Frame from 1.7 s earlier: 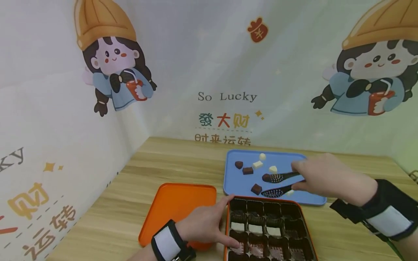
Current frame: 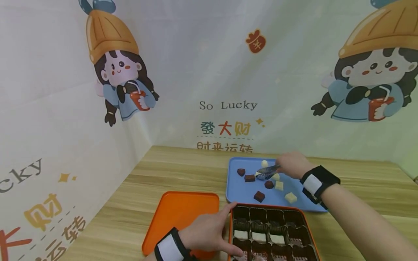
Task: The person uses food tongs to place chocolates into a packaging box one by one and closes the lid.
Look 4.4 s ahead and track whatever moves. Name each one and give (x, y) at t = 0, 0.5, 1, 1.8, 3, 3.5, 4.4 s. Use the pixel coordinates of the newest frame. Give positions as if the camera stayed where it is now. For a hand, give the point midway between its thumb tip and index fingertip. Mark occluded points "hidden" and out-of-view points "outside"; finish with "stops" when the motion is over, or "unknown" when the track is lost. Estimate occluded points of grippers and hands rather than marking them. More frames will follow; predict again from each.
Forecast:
black food tongs: (270, 171) (288, 175) (312, 207) (308, 231) (318, 215) (321, 197) (271, 192)
white rectangular chocolate: (259, 174) (266, 175) (286, 207) (297, 234) (297, 241) stops
right hand: (269, 169) (282, 173) (310, 205) (310, 223) (314, 212) (313, 199) (269, 191)

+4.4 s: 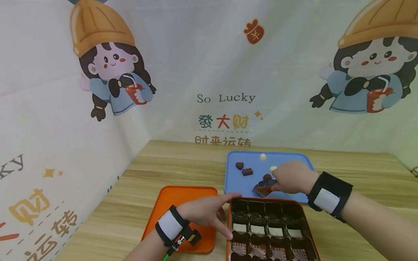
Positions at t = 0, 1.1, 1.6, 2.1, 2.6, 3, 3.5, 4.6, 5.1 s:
black food tongs: (270, 185) (267, 212) (247, 233) (247, 232) (248, 231) (281, 185) (278, 172) (281, 175) (280, 211)
dark square chocolate: (259, 189) (245, 216) (236, 239) (237, 242) (238, 245) stops
dark round chocolate: (267, 177) (267, 177) (267, 177) (267, 177) (267, 177) (267, 177) (267, 177) (267, 175) (258, 215)
right hand: (267, 184) (268, 209) (248, 226) (239, 228) (253, 227) (277, 186) (276, 173) (279, 177) (280, 207)

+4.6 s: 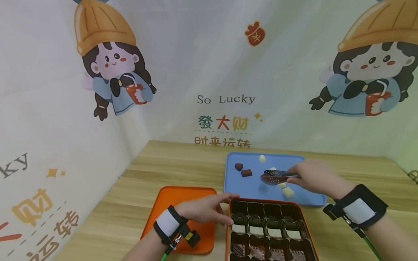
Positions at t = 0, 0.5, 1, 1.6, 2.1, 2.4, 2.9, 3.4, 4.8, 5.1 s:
black food tongs: (281, 176) (280, 213) (272, 239) (261, 253) (261, 248) (278, 206) (263, 169) (255, 171) (299, 223) (304, 240)
dark round chocolate: (266, 177) (258, 216) (259, 244) (259, 248) (259, 250) stops
dark rectangular chocolate: (246, 173) (246, 173) (246, 173) (246, 173) (246, 173) (246, 173) (246, 173) (245, 173) (275, 221) (282, 242)
right hand: (279, 179) (280, 208) (277, 235) (261, 234) (265, 230) (273, 205) (261, 170) (255, 168) (297, 218) (304, 236)

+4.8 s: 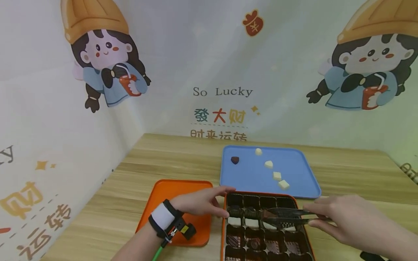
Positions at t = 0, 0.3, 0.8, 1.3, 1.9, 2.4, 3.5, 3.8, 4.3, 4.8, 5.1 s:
black food tongs: (293, 216) (297, 233) (286, 238) (278, 244) (284, 234) (262, 172) (247, 159) (258, 157) (297, 190) (325, 229) (323, 236)
dark rectangular chocolate: (269, 215) (276, 235) (273, 240) (273, 242) stops
dark heart-shaped chocolate: (235, 159) (235, 159) (235, 159) (235, 159) (235, 159) (235, 159) (236, 160) (243, 157) (272, 190) (298, 227) (297, 235)
right hand: (291, 212) (298, 229) (293, 226) (281, 225) (291, 225) (259, 174) (247, 159) (258, 161) (294, 189) (326, 227) (320, 233)

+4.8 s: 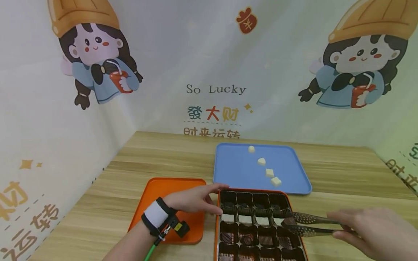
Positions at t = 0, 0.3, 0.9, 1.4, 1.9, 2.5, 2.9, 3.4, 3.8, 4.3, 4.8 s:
black food tongs: (315, 225) (312, 231) (291, 234) (283, 240) (288, 232) (300, 170) (291, 174) (284, 178) (291, 170) (262, 212) (241, 250)
dark heart-shaped chocolate: (289, 223) (288, 231) (284, 237) hidden hidden (283, 242) stops
white square chocolate: (276, 181) (276, 181) (276, 181) (276, 181) (276, 181) (276, 181) (276, 181) (276, 182) (277, 172) (240, 212) (227, 252)
right hand: (315, 223) (310, 229) (294, 215) (273, 218) (286, 210) (297, 173) (288, 170) (283, 169) (289, 169) (266, 211) (247, 245)

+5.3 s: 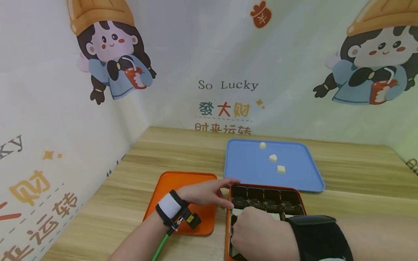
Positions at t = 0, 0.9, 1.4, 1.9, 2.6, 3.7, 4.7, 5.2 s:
black food tongs: (263, 221) (278, 183) (298, 165) (294, 168) (298, 171) (277, 247) (264, 258) (273, 220)
white square chocolate: (281, 169) (281, 169) (281, 169) (281, 170) (279, 170) (258, 247) (257, 253) (257, 255)
right hand: (241, 242) (275, 182) (294, 164) (291, 166) (295, 171) (281, 243) (269, 245) (277, 213)

